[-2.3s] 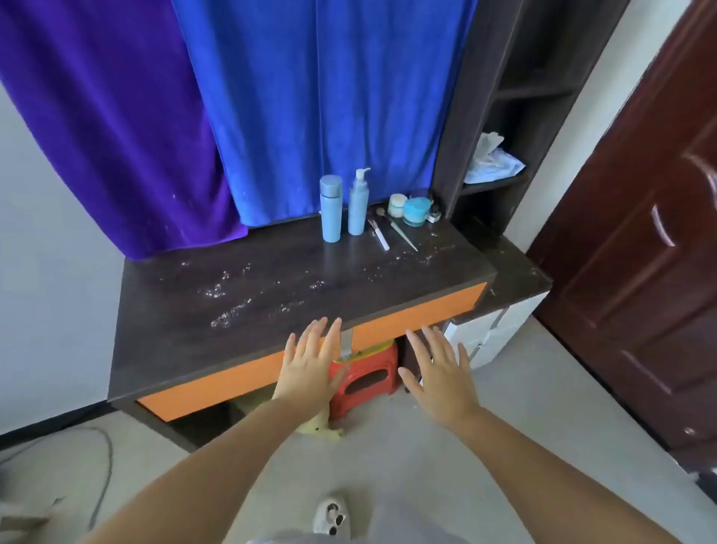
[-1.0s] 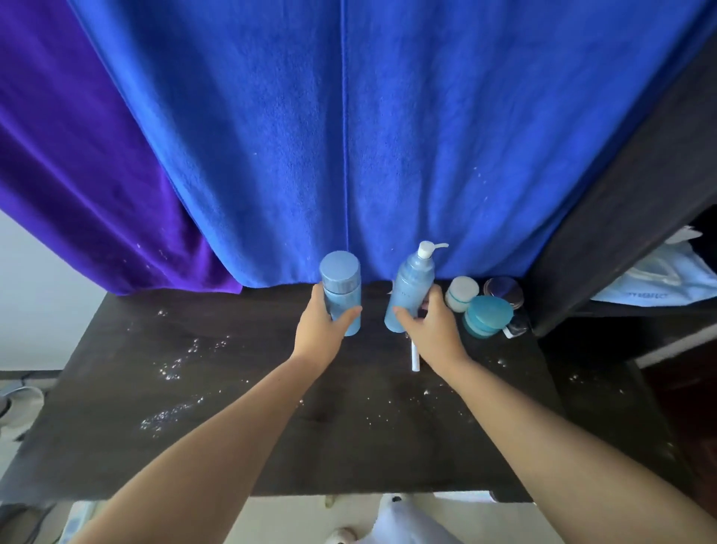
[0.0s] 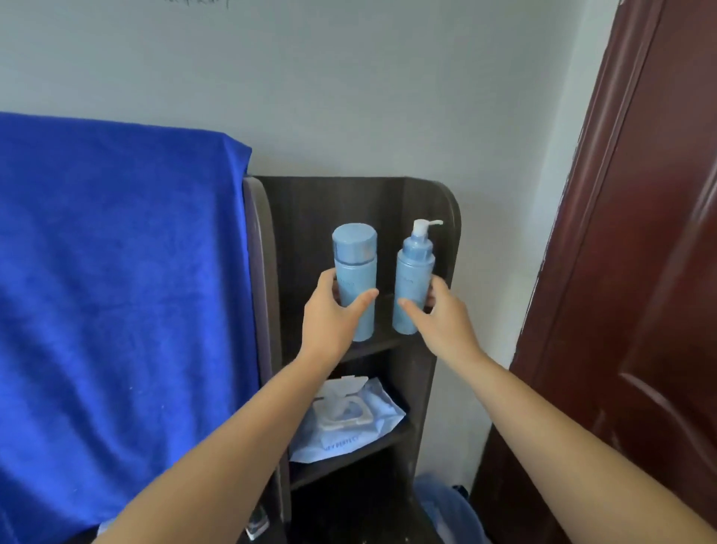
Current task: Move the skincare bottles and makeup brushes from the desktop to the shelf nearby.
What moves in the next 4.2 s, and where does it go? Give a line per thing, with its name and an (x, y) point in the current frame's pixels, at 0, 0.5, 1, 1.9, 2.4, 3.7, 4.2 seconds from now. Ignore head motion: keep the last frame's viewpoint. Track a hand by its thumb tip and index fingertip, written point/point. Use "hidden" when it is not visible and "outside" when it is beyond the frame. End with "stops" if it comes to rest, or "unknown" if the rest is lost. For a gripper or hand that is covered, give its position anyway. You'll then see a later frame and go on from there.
light blue capped bottle: (356, 283) (358, 272) (361, 264) stops
light blue pump bottle: (412, 283) (393, 270) (390, 264) stops
teal cream jar: (222, 523) (222, 523) (222, 523) (222, 523) (222, 523) (368, 319) (344, 300)
small square bottle with black cap: (257, 522) (257, 522) (257, 522) (257, 522) (255, 522) (419, 321) (381, 305)
left hand: (375, 291)/(349, 266) (373, 274)/(349, 261) (367, 288)/(346, 272) (359, 327)/(345, 298) outside (388, 337)/(356, 297) (356, 303)/(320, 281)
right hand: (399, 298)/(413, 276) (381, 282)/(395, 267) (386, 287)/(400, 270) (379, 319)/(383, 299) (237, 543)/(240, 519) (415, 327)/(420, 302) (380, 308)/(385, 296)

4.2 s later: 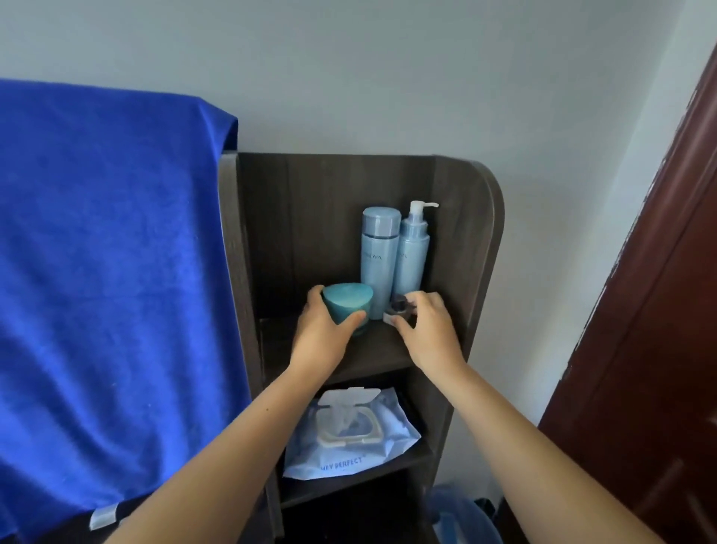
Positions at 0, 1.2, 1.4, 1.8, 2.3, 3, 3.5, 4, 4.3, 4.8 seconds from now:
white-handled makeup brush: hidden outside outside (195, 373) (273, 347) (271, 372) stops
green-handled makeup brush: hidden outside outside (289, 350) (306, 349) (288, 371) stops
small white jar with blue band: (191, 498) (191, 498) (191, 498) (191, 498) (191, 498) (191, 498) (196, 491) (127, 499) (305, 355) (355, 326)
rose-gold and purple cream jar: (240, 491) (240, 491) (240, 491) (240, 491) (240, 491) (240, 491) (238, 488) (242, 522) (401, 360) (397, 325)
left hand: (362, 311)/(323, 280) outside outside (192, 450)/(171, 463) (288, 389)/(279, 375) (134, 512)/(143, 506) (208, 499)/(197, 476) (158, 513)/(125, 473) (337, 374)/(312, 322) (371, 335)/(341, 302)
right hand: (393, 316)/(402, 301) outside outside (288, 410)/(288, 418) (308, 359)/(308, 335) outside (220, 509)/(244, 463) outside/(250, 481) (371, 388)/(405, 330) (378, 342)/(398, 301)

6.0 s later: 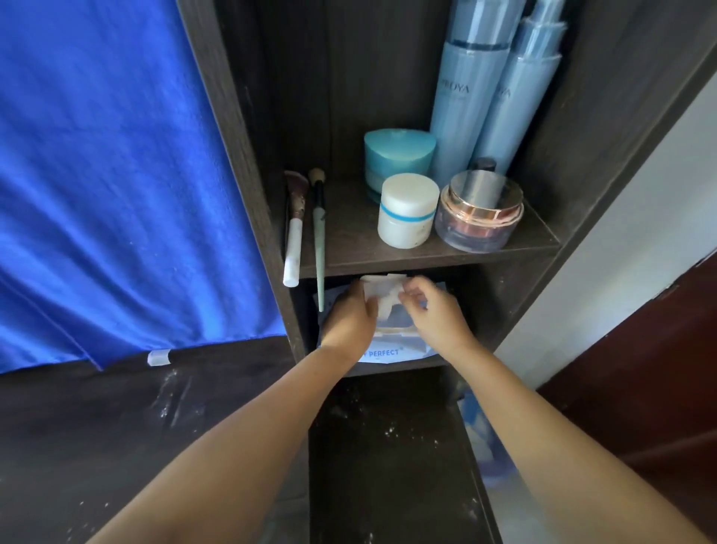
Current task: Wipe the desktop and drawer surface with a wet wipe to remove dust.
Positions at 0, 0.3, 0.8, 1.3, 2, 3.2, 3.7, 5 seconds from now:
white wet wipe: (388, 297) (392, 363) (174, 467) (193, 542) (290, 502) (205, 465) (210, 434) (245, 366)
left hand: (371, 292)/(366, 291) (397, 338)/(398, 321) (143, 441)/(165, 454) (149, 523)/(154, 537) outside/(94, 523) (92, 534)/(99, 499) (102, 521)/(108, 487) (106, 518)/(112, 489)
right hand: (400, 293)/(400, 293) (407, 321)/(403, 322) (210, 427)/(195, 446) (263, 488)/(241, 476) (255, 499)/(287, 467) (172, 484)/(197, 440) (180, 448)/(203, 411) (217, 367)/(227, 341)

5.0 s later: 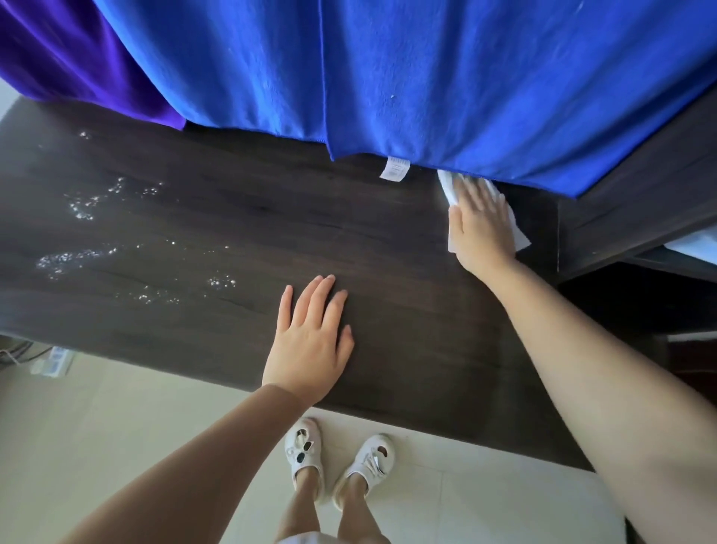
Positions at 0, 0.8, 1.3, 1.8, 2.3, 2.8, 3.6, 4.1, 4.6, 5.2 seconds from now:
white wet wipe: (479, 213) (516, 333) (514, 339) (298, 344) (229, 317) (264, 277) (180, 306) (142, 262) (249, 205) (273, 176)
left hand: (345, 322)/(336, 295) (342, 320)/(335, 293) (341, 322)/(335, 298) (207, 312)/(214, 280) (157, 300)/(165, 266) (118, 287)/(129, 255) (51, 277)/(57, 246) (61, 275)/(63, 245) (106, 278)/(108, 249) (100, 277)/(105, 249)
right hand: (451, 203)/(455, 175) (482, 330)/(505, 304) (491, 341)/(504, 313) (265, 360)/(280, 324) (188, 327)/(216, 292) (234, 268)/(267, 236) (156, 319)/(159, 283) (116, 265)/(120, 227) (226, 201)/(251, 170) (250, 166)/(282, 143)

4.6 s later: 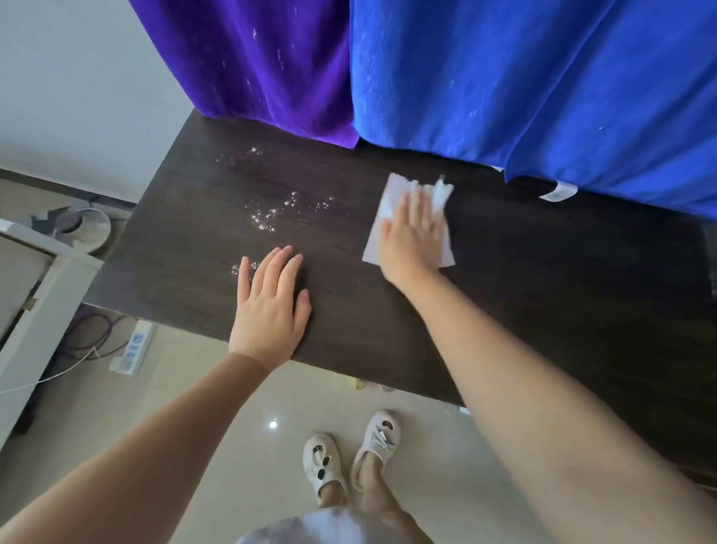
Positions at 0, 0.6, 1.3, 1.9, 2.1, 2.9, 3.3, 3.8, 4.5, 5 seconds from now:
white wet wipe: (410, 221) (427, 193) (303, 201) (265, 266) (197, 272) (333, 221) (157, 253) (175, 240) (379, 199) (296, 173)
left hand: (302, 287)/(294, 259) (299, 286)/(294, 259) (146, 244)/(145, 219) (147, 243)/(147, 223) (134, 243)/(134, 217) (61, 219)/(114, 213) (65, 219)/(110, 212) (102, 216)/(125, 204) (133, 218)/(133, 200) (134, 220)/(134, 203)
right hand: (392, 216)/(413, 188) (409, 184)/(436, 162) (280, 202)/(299, 169) (233, 267)/(274, 238) (168, 277)/(188, 240) (309, 211)/(338, 192) (148, 276)/(124, 251) (150, 252)/(148, 224) (361, 184)/(395, 175) (272, 168)/(291, 145)

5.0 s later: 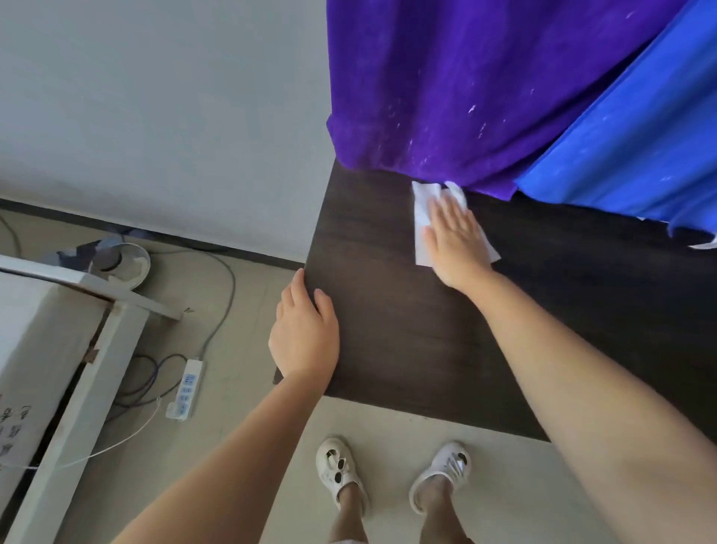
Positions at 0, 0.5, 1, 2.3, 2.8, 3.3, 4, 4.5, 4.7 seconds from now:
white wet wipe: (448, 227) (380, 206) (495, 262) outside outside outside outside outside outside
left hand: (313, 290)/(300, 268) (317, 288)/(299, 268) (315, 285)/(299, 267) (537, 349)/(525, 323) (531, 346)/(515, 323) (583, 358)/(570, 326) outside outside outside
right hand: (428, 224)/(436, 197) (354, 196)/(374, 169) (475, 253)/(498, 231) outside outside outside outside outside outside

